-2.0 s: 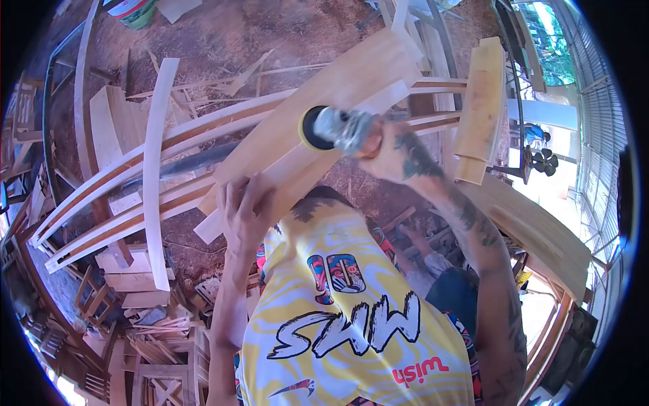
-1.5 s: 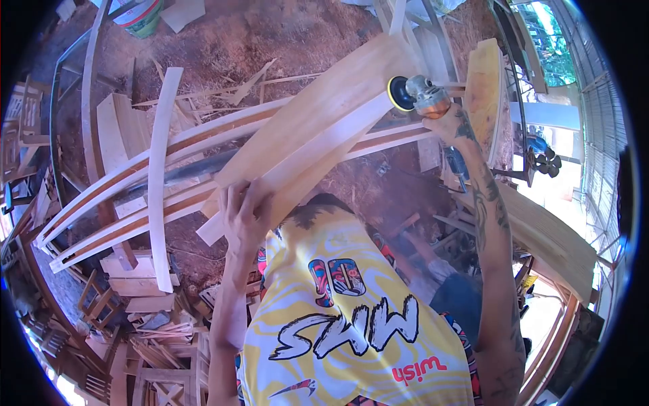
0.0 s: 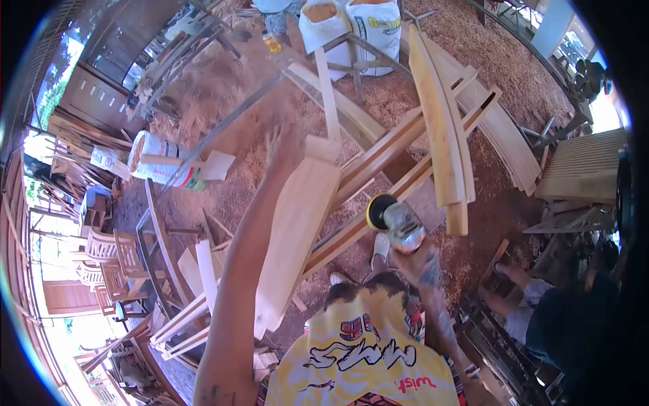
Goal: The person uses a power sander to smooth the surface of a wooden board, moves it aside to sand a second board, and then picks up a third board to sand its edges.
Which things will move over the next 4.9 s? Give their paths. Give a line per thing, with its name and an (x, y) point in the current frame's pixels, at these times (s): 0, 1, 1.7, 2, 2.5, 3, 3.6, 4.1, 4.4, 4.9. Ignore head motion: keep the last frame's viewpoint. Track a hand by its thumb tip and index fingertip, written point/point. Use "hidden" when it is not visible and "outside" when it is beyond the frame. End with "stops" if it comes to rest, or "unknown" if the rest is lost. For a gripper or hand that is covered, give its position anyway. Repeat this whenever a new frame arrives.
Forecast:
angle grinder sander with yellow disc: (400, 223) (406, 220) (288, 296) (293, 288) (350, 197) (292, 276) (323, 238) (349, 196) (349, 193) (310, 241)
narrow pale wooden board: (328, 96) (300, 144) (278, 275) (273, 284) (275, 283) (281, 278) (284, 273) (283, 275) (282, 274) (277, 280)
left hand: (302, 141)/(295, 119) (288, 211)/(270, 197) (268, 319)/(253, 306) stops
right hand: (393, 248)/(412, 244) (402, 245)/(413, 234) (296, 314)/(301, 297) (299, 306)/(305, 289) (351, 225)/(371, 210) (298, 295)/(306, 279) (329, 260)/(337, 239) (349, 218)/(370, 201) (349, 220)/(372, 205) (314, 263)/(325, 243)

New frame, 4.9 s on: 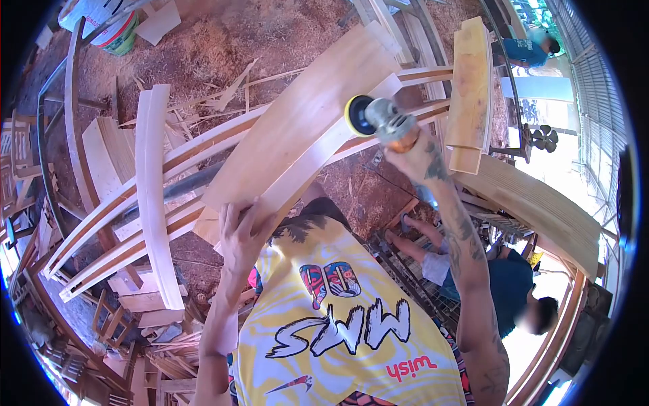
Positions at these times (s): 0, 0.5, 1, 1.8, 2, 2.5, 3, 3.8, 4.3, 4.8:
angle grinder sander with yellow disc: (386, 121) (325, 163) (410, 88) (385, 110) (411, 83) (335, 155) (409, 88) (291, 185) (410, 84) (432, 114)
narrow pale wooden board: (309, 160) (307, 164) (306, 164) (320, 155) (323, 150) (328, 143) (324, 135) (324, 149) (322, 150) (325, 140)
left hand: (270, 219)/(258, 200) (270, 219)/(258, 200) (269, 218)/(257, 201) (270, 217)/(259, 204) (270, 218)/(260, 206) (270, 216)/(256, 200) (268, 210)/(246, 200) (235, 217)/(232, 211) (261, 212)/(254, 196) (257, 201)/(255, 191)
right hand: (387, 148)/(400, 129) (340, 186)/(349, 163) (412, 112)/(424, 104) (395, 137)/(405, 126) (414, 105)/(425, 102) (349, 181)/(355, 174) (404, 118)/(408, 111) (316, 208)/(325, 182) (415, 99)/(424, 94) (420, 145)/(428, 131)

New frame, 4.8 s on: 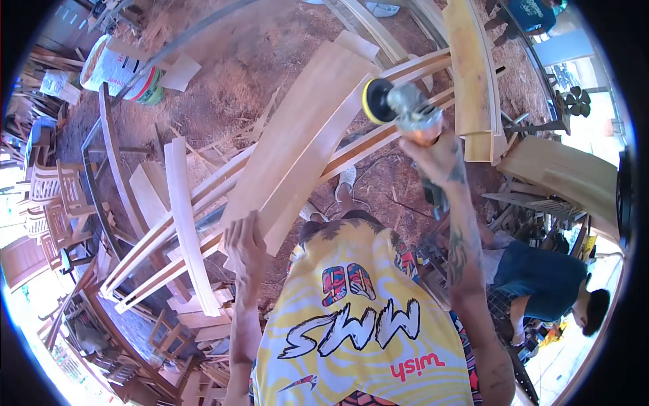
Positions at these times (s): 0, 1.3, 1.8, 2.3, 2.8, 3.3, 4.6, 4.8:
angle grinder sander with yellow disc: (408, 109) (365, 116) (302, 191) (380, 107) (382, 97) (304, 187) (287, 187) (319, 145)
narrow pale wooden board: (309, 160) (289, 179) (289, 180) (291, 179) (289, 179) (290, 182) (283, 184) (284, 183)
left hand: (256, 222)/(253, 214) (259, 217)/(256, 212) (252, 217)/(248, 209) (256, 217)/(253, 212) (256, 218)/(254, 213) (255, 215)/(249, 211) (239, 218)/(234, 213) (240, 220)/(234, 212)
right hand: (398, 145)/(411, 128) (366, 142)/(378, 123) (312, 205)/(323, 181) (382, 132)/(397, 115) (382, 127)/(399, 113) (318, 201)/(331, 184) (305, 201)/(311, 176) (339, 165)/(345, 138)

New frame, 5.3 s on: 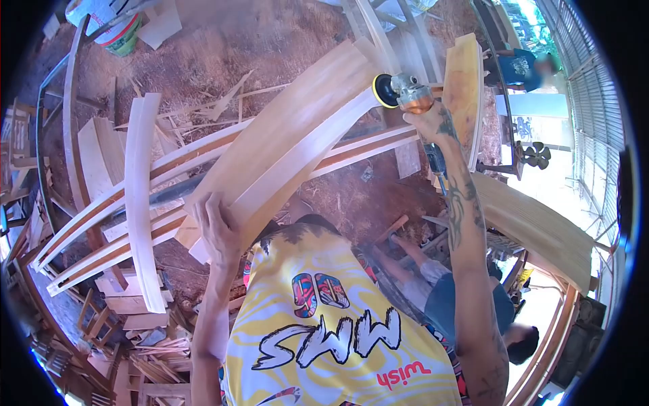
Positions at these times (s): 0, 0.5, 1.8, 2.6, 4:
angle grinder sander with yellow disc: (406, 93) (429, 155) (340, 181) (388, 122) (398, 109)
narrow pale wooden board: (292, 167) (295, 164) (280, 177) (287, 179) (290, 176)
left hand: (222, 205)/(221, 194) (325, 150)/(319, 133) (253, 217)/(242, 199) (258, 223)/(246, 201) (256, 222)/(245, 200)
right hand: (405, 118)/(416, 111) (417, 176)/(420, 169) (345, 210)/(355, 191) (386, 148)/(401, 135) (396, 135)/(410, 130)

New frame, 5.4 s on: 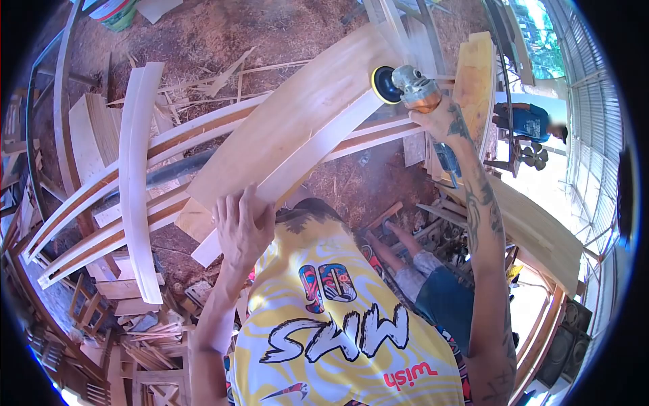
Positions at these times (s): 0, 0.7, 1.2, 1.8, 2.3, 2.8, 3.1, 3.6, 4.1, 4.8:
angle grinder sander with yellow disc: (410, 87) (406, 99) (350, 139) (406, 103) (448, 140) (432, 169) (440, 189) (444, 206) (431, 197) (401, 156)
narrow pale wooden board: (294, 167) (297, 168) (292, 168) (292, 161) (168, 112) (132, 117) (129, 175) stops
narrow pale wooden board: hidden hidden hidden hidden hidden (391, 15) (391, 15) (397, 10) outside (315, 137)
left hand: (267, 207)/(254, 184) (269, 207)/(255, 186) (268, 206)/(251, 186) (273, 205)/(259, 188) (177, 226)/(159, 217) (165, 140)/(150, 127) (412, 33)/(422, 23) (418, 48)/(423, 48) outside (290, 236)/(278, 226)
right hand: (411, 115)/(423, 107) (415, 135)/(425, 119) (362, 167)/(375, 145) (408, 123)/(420, 108) (440, 163)/(436, 156) (422, 191)/(431, 193) (438, 202)/(439, 201) (440, 211)/(440, 213) (425, 212)/(427, 208) (402, 182)/(406, 165)

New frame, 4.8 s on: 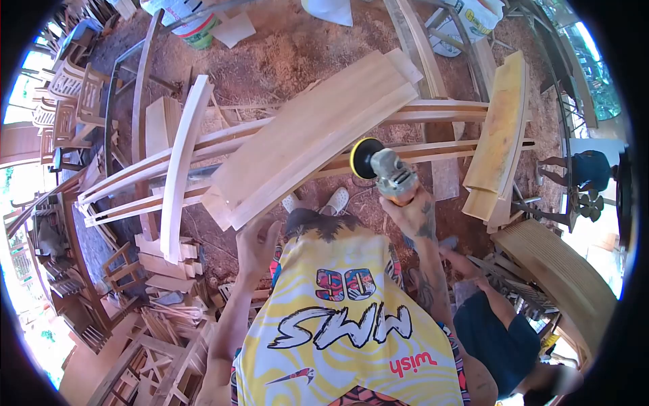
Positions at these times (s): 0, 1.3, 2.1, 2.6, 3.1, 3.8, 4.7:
angle grinder sander with yellow disc: (388, 172) (366, 133) (393, 118) (399, 108) (377, 121) (403, 100) (334, 122)
narrow pale wooden board: (320, 152) (312, 164) (309, 167) (314, 160) (310, 163) (320, 155) (323, 156)
left hand: (276, 228)/(270, 218) (265, 207)/(251, 190) stops
right hand: (385, 196)/(396, 182) (364, 159)/(384, 145) (386, 143)/(409, 134) (395, 130)/(415, 123) (370, 145)/(391, 134) (409, 122)/(424, 114) (343, 146)/(344, 128)

